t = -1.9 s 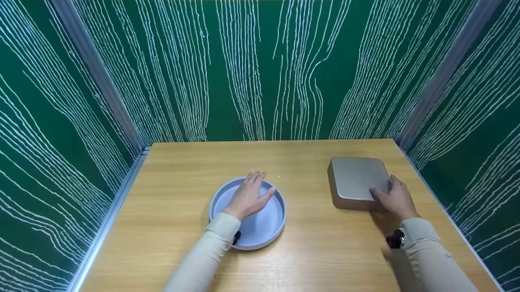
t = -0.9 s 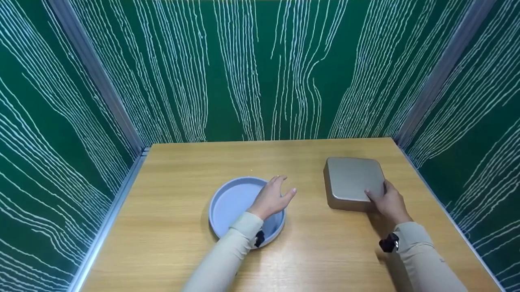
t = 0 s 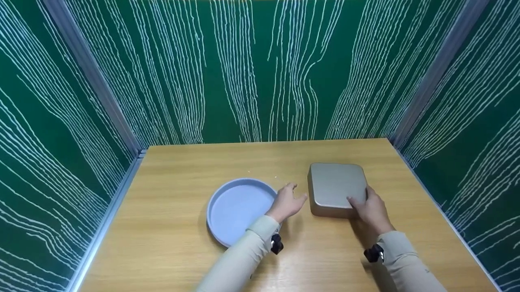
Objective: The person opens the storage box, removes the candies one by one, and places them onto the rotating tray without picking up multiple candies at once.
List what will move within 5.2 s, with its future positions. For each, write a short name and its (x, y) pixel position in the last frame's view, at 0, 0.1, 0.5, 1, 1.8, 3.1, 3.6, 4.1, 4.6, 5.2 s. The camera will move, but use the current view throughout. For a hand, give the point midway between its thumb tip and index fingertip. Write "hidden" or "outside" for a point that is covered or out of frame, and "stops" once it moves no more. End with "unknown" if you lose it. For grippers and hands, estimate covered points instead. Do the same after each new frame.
square metal tin box: (337, 200) (335, 201) (328, 204) (322, 208) stops
square metal tin lid: (338, 186) (337, 186) (330, 189) (324, 194) (321, 197) stops
left hand: (312, 187) (312, 188) (313, 197) (316, 205) (313, 211) stops

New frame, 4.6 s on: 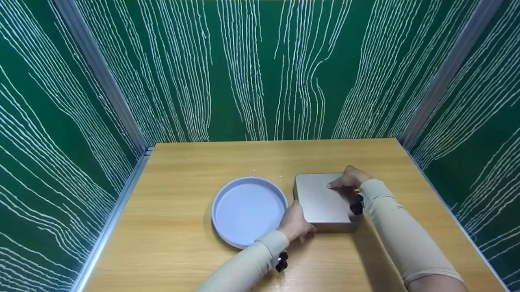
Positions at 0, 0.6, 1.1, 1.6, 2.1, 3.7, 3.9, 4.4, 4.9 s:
square metal tin lid: (327, 197) (326, 197) (329, 196) (330, 196) (331, 194) hidden (378, 153) (380, 168) (377, 177)
right hand: (345, 181) (347, 181) (352, 176) stops

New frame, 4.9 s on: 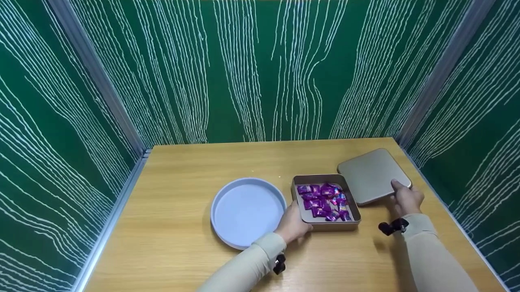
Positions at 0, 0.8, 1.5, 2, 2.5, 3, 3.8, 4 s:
square metal tin lid: (375, 176) (373, 181) (371, 187) stops
right hand: (405, 179) (411, 188) (408, 197) (406, 198) (405, 191) (393, 176) (361, 175) (354, 179)

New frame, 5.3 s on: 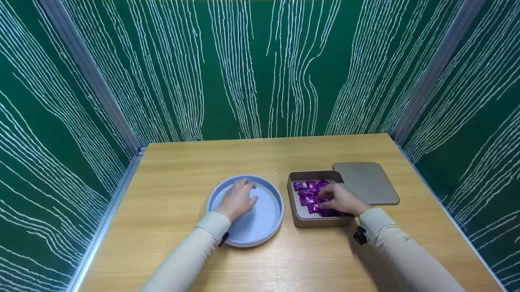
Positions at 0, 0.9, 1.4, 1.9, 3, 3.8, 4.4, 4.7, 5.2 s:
purple wrapped candy: (315, 208) (315, 208) (315, 209) (314, 208) (297, 185) (263, 198) (254, 214) (252, 217) (251, 218)
left hand: (267, 190) (228, 185) (224, 194) stops
right hand: (329, 202) (326, 208) (326, 209) (326, 208) (308, 187) (273, 200) (264, 214) stops

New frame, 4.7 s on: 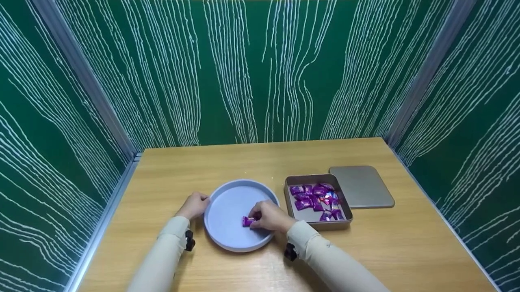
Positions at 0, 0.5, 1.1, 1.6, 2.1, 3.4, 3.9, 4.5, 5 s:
right hand: (260, 222) (259, 222) (263, 214) (278, 199) (299, 191) (325, 201) (324, 203) (326, 203) (324, 193)

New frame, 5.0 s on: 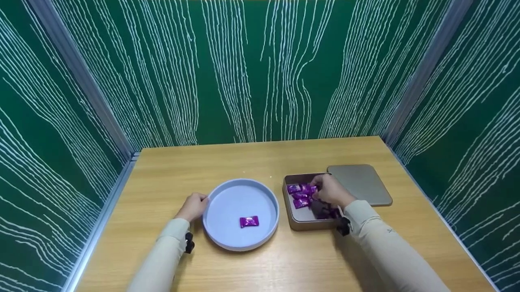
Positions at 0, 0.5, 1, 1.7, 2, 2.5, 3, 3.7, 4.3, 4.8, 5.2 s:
purple wrapped candy: (314, 195) (305, 186) (292, 188) (268, 199) (261, 205) (256, 214) (255, 219) stops
right hand: (322, 191) (313, 185) (300, 186) (276, 196) (270, 203) (265, 212) (264, 214) (270, 202) (295, 192) (312, 196) (315, 201)

